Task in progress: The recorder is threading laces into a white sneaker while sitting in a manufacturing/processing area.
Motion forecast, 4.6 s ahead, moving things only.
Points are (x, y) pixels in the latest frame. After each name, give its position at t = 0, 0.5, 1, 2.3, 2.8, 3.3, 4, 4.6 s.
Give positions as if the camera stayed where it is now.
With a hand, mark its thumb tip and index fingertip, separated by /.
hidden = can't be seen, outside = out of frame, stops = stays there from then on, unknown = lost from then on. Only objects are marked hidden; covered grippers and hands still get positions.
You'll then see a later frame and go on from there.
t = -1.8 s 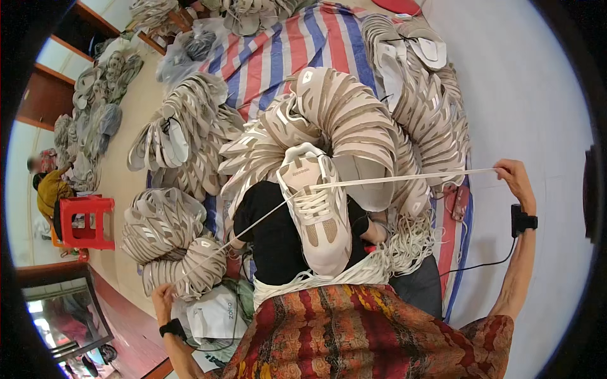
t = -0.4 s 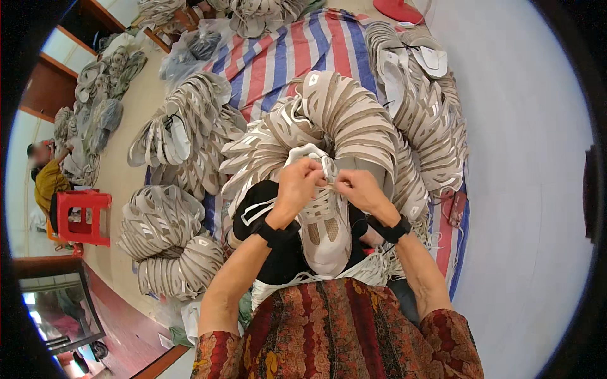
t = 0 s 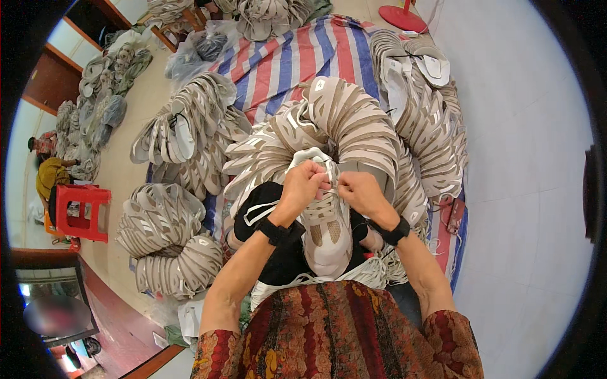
white shoelace: (322, 201) (314, 201) (306, 203) (307, 200) (319, 194) (322, 199) (316, 197) (315, 201)
left hand: (323, 174)/(325, 175) (283, 185)/(282, 183) (295, 200)/(297, 203) (300, 193)/(297, 192) (303, 192)/(301, 191) (299, 198)/(299, 195) (299, 197)/(296, 193) (301, 196)/(291, 193)
right hand: (339, 188)/(342, 189) (321, 176)/(324, 172) (309, 194)/(305, 189) (310, 192)/(308, 188) (383, 127)/(385, 115) (354, 146)/(355, 143) (321, 181)/(318, 177) (317, 183)/(313, 179)

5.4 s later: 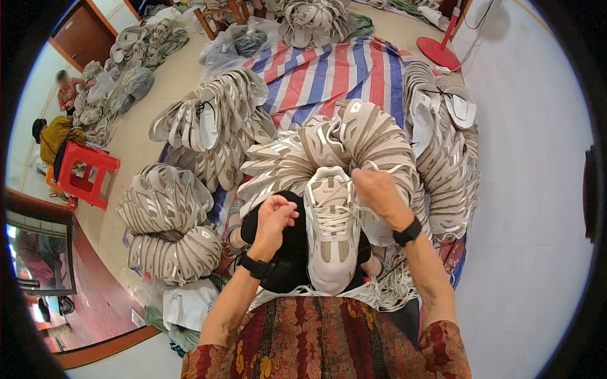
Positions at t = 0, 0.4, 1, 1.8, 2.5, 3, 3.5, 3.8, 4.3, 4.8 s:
left hand: (293, 206)/(290, 203) (339, 191)/(339, 184) (348, 207)/(348, 204) (304, 192)/(304, 182) (295, 198)/(294, 194) (277, 207)/(276, 209) (186, 250)/(185, 247) (188, 255)/(187, 252) (262, 185)/(264, 172) (335, 184)/(338, 191)
right hand: (353, 186)/(356, 183) (357, 209)/(347, 188) (356, 208)/(352, 194) (359, 198)/(354, 188) (345, 189)/(345, 185) (355, 191)/(359, 189) (492, 182)/(492, 178) (514, 220)/(515, 214) (379, 210)/(376, 204) (356, 207)/(355, 209)

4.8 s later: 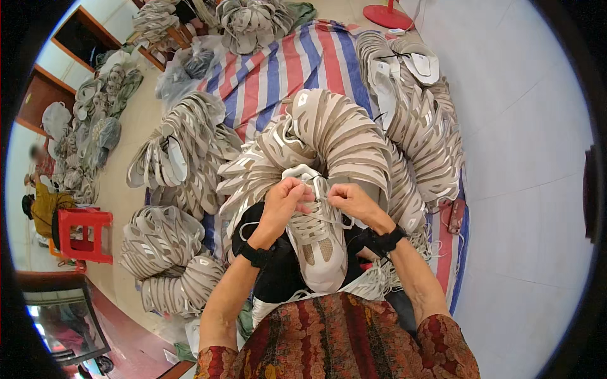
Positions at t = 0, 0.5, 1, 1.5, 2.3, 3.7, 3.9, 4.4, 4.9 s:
white shoelace: (313, 216) (312, 219) (305, 220) (304, 225) (306, 211) (306, 212) (306, 211) (303, 212) (309, 210)
left hand: (301, 184)/(306, 189) (311, 187)/(315, 191) (278, 212)/(281, 213) (282, 208)/(282, 211) (278, 222)/(270, 211) (182, 236)/(181, 236) (224, 224)/(221, 214) (257, 221)/(260, 221) (206, 247)/(206, 244)
right hand: (331, 200)/(331, 202) (326, 194)/(330, 196) (292, 200)/(292, 198) (293, 209)/(288, 205) (355, 168)/(356, 156) (315, 193)/(317, 187) (326, 189)/(325, 181) (415, 167)/(412, 163) (422, 184)/(422, 176)

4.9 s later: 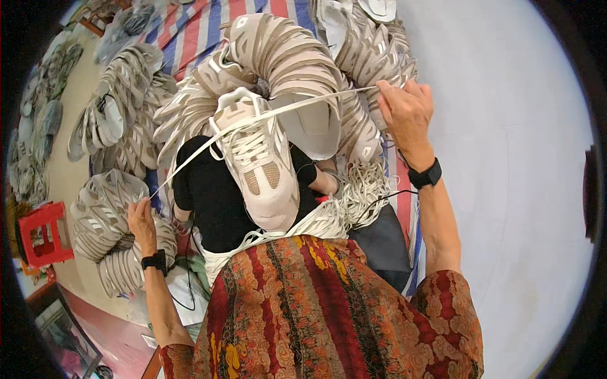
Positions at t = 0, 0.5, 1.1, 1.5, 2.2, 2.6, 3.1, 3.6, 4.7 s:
white shoelace: (249, 135) (248, 139) (253, 142) (253, 142) (248, 147) (246, 150) (248, 148) (247, 137) (242, 133)
left hand: (147, 203)/(146, 200) (168, 130)/(167, 121) (240, 103)/(248, 105) (250, 103)/(257, 106) (218, 139)/(224, 142) (216, 137)/(219, 143) (212, 133)/(208, 129) (214, 136)/(208, 138) (194, 156)/(184, 136)
right hand: (380, 96)/(379, 86) (302, 91)/(299, 81) (275, 115)/(273, 118) (271, 111)/(271, 113) (234, 127)/(232, 125) (233, 132)/(226, 127) (225, 129)/(223, 127) (291, 75)/(291, 64) (275, 127)/(258, 108)

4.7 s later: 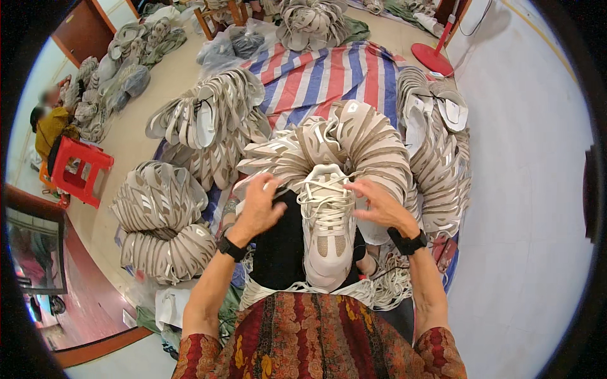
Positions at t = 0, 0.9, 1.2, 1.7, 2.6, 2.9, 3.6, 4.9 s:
white and beige sneaker upper: (328, 227) (328, 230) (327, 231) (327, 234) (364, 226) (351, 220) hidden hidden
white and beige sneaker upper: hidden hidden hidden hidden (331, 248) (331, 248) (332, 234) (331, 242)
ring-shaped bundle of beige shoe uppers: (340, 140) (340, 140) (340, 140) (340, 140) (349, 144) (356, 142) (345, 139) (345, 139)
left hand: (280, 202)/(279, 183) (307, 224)/(303, 214) (308, 270)/(308, 262) (310, 300)/(321, 276) (382, 193)/(413, 176) (378, 163)/(405, 158) (331, 181)/(330, 172) (337, 213)/(339, 208)
right hand: (355, 208)/(347, 189) (344, 217)/(350, 213) (331, 196)/(335, 191) (307, 177)/(317, 173) (364, 212)/(373, 219) (374, 232)/(377, 238) (372, 233)/(374, 228) (350, 194)/(342, 199)

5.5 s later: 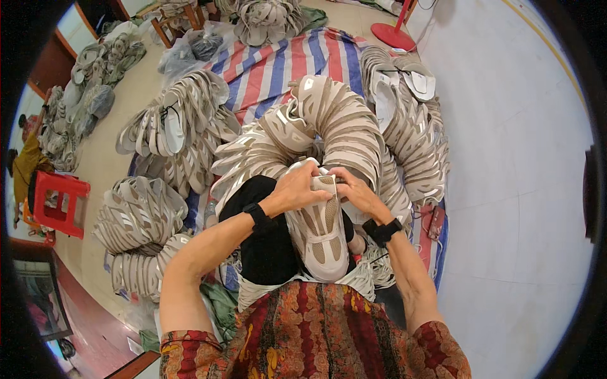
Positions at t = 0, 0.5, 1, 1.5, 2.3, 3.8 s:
white shoelace: hidden hidden hidden (332, 259) (347, 270) (313, 261)
left hand: (327, 196)/(315, 175) (325, 191)/(309, 173) (322, 187)/(311, 172) (318, 259)/(319, 240) (322, 294)/(330, 293) (293, 266)/(293, 273)
right hand: (337, 184)/(330, 171) (344, 181)/(337, 175) (325, 179)/(322, 172) (344, 261)/(343, 251) (380, 249)/(378, 245) (332, 258)/(334, 253)

